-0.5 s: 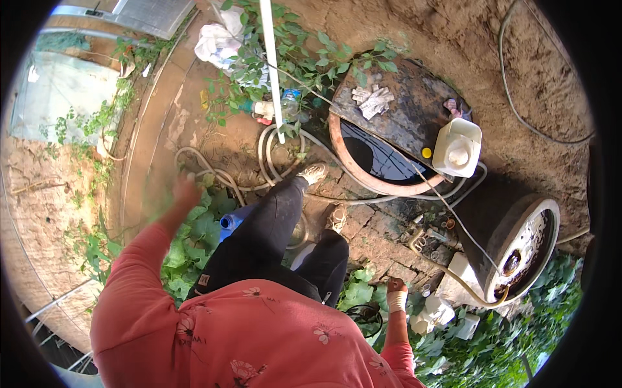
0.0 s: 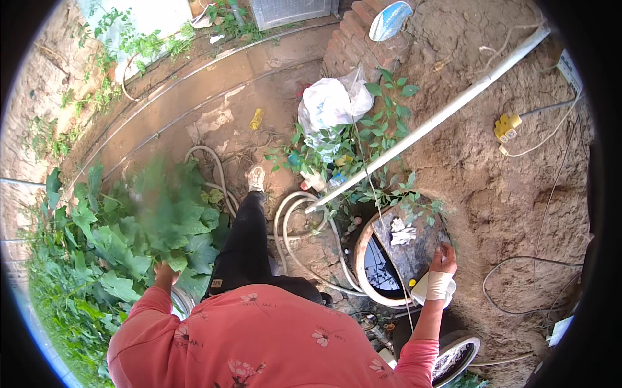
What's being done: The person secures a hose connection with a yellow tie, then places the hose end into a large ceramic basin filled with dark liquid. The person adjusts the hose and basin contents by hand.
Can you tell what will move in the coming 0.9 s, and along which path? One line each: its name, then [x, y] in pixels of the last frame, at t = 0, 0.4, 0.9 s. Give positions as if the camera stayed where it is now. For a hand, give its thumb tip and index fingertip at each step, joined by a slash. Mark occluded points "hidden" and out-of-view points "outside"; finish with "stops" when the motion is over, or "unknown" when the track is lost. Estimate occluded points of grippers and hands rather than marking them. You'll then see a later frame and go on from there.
left hand: [180, 271]/[165, 262] [189, 102]/[185, 101] [183, 21]/[174, 21]
right hand: [437, 252]/[440, 247] [393, 95]/[404, 85] outside

